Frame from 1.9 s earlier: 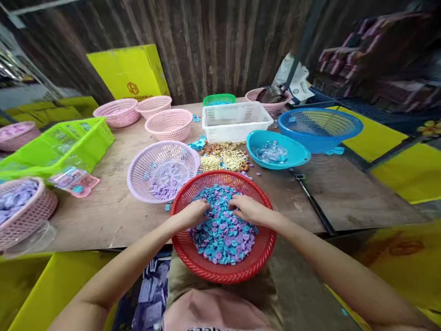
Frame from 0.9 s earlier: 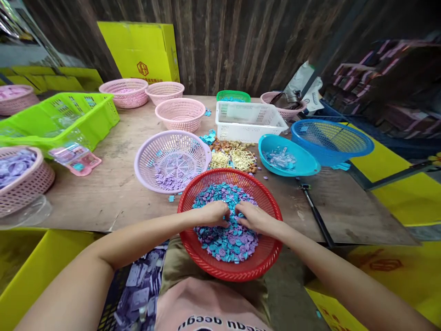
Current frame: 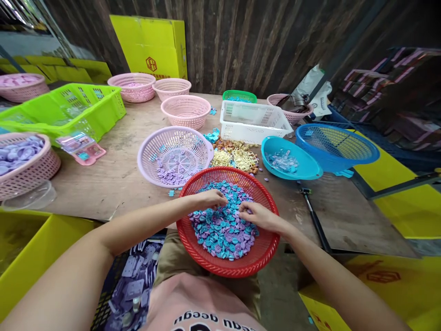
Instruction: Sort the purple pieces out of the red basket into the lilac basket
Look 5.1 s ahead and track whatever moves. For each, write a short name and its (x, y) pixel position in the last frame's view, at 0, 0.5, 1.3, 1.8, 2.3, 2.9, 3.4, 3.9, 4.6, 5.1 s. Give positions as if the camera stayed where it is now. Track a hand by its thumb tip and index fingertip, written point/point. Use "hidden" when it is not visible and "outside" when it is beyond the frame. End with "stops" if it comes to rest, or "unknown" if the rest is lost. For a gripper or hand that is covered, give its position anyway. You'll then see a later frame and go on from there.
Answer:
handful of purple pieces: hidden hidden hidden (261, 204) (258, 203) (255, 202) (258, 199) (262, 196) (252, 198) (254, 193)
left hand: (227, 205)/(228, 207) (228, 212)/(224, 212) (238, 220)/(238, 224) (241, 234)/(233, 231) (236, 233)/(233, 228) (240, 230)/(237, 227) (231, 192)/(227, 198) (234, 187)/(236, 188) stops
right hand: (238, 216)/(240, 216) (247, 199)/(245, 204) (248, 211)/(247, 215) (256, 197)/(253, 206) (253, 227)/(251, 231) (249, 193)/(251, 201) (237, 200)/(238, 201) (255, 187)/(254, 191) (243, 192)/(243, 190) (245, 186)/(246, 187)

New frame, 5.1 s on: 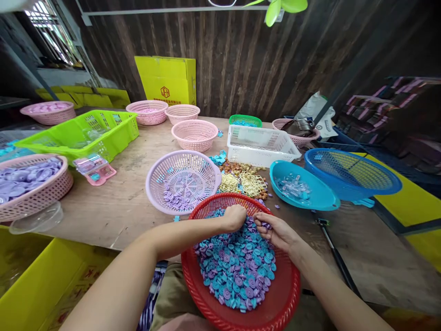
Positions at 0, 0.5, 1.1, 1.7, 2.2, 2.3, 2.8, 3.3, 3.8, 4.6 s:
left hand: (241, 214)/(242, 216) (245, 214)/(239, 217) (184, 185)/(183, 171) (227, 255)/(239, 250) unknown
right hand: (255, 216)/(256, 218) (258, 218)/(257, 218) (216, 189)/(211, 187) (258, 257)/(247, 257) (251, 221)/(247, 222) (250, 224)/(246, 223) (251, 228)/(253, 230) (247, 224)/(244, 222) (258, 213)/(253, 219) (246, 230)/(247, 231)

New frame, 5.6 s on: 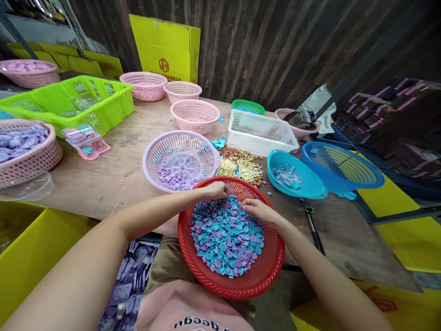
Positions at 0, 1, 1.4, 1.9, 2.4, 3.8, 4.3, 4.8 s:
handful of purple pieces: hidden (251, 209) (202, 169) hidden hidden hidden hidden hidden
handful of purple pieces: hidden (217, 202) (185, 172) hidden hidden hidden hidden hidden
left hand: (225, 198)/(227, 199) (229, 199)/(229, 205) (196, 167)/(197, 171) (208, 206)/(213, 197) (217, 235)/(227, 235) (218, 201)/(218, 202) (221, 196)/(221, 198) (221, 195)/(220, 198)
right hand: (242, 207)/(242, 211) (244, 203)/(241, 203) (198, 165)/(196, 164) (226, 203)/(216, 198) (243, 207)/(235, 208) (231, 207)/(229, 206) (245, 196)/(245, 200) (233, 212)/(230, 210)

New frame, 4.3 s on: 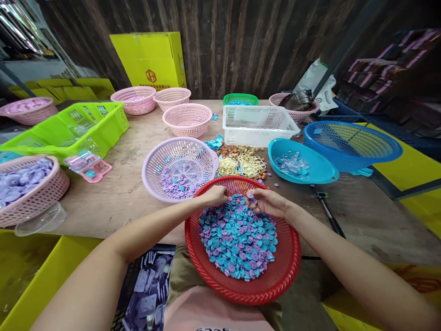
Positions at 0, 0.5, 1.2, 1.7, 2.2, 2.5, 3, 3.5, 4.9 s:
handful of purple pieces: (251, 197) (253, 196) (255, 196) (254, 199) (252, 202) (251, 204) (234, 193) (216, 182) hidden
left hand: (226, 196)/(226, 198) (226, 196)/(226, 198) (230, 198)/(227, 201) (226, 197)/(223, 202) (219, 200)/(220, 201) (218, 202)/(217, 204) (223, 201)/(221, 203) (187, 170)/(189, 170) (220, 226)/(221, 224)
right hand: (249, 193)/(250, 197) (242, 211)/(238, 209) (250, 186)/(249, 191) (242, 208)/(240, 207) (238, 209)/(240, 211) (238, 194)/(242, 202) (227, 207)/(227, 205) (207, 180)/(207, 179) (252, 223)/(247, 222)

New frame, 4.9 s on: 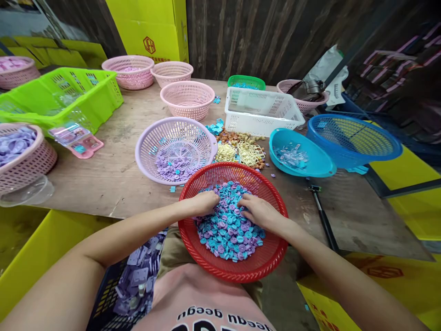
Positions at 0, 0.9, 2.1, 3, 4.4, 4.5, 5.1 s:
handful of purple pieces: hidden hidden (252, 198) (259, 202) hidden hidden (190, 155)
left hand: (213, 211)/(214, 209) (215, 212)/(215, 209) (225, 199)/(224, 200) (221, 204)/(220, 200) (224, 227)/(222, 221) (223, 227)/(221, 222) (182, 151)/(182, 148)
right hand: (244, 210)/(240, 209) (239, 206)/(237, 205) (246, 188)/(246, 196) (253, 198)/(247, 199) (242, 216)/(244, 217) (240, 215)/(244, 217) (184, 147)/(183, 151)

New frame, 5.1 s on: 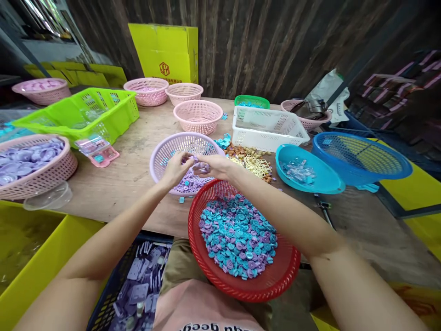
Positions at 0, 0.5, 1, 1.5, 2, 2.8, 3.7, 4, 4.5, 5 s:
left hand: (194, 163)/(194, 160) (216, 196)/(223, 188) (233, 221)/(230, 217) (231, 216)/(226, 214) (231, 202)/(231, 200) (225, 219)/(226, 220) (226, 208)/(226, 207) (231, 206)/(224, 209) (232, 209)/(229, 212) (228, 200)/(227, 205)
right hand: (197, 160)/(195, 164) (240, 208)/(238, 209) (249, 204)/(250, 206) (242, 213)/(238, 214) (233, 211)/(231, 212) (236, 211)/(233, 209) (239, 216)/(237, 214) (235, 215)/(235, 213) (239, 206)/(245, 209) (245, 203)/(240, 198)

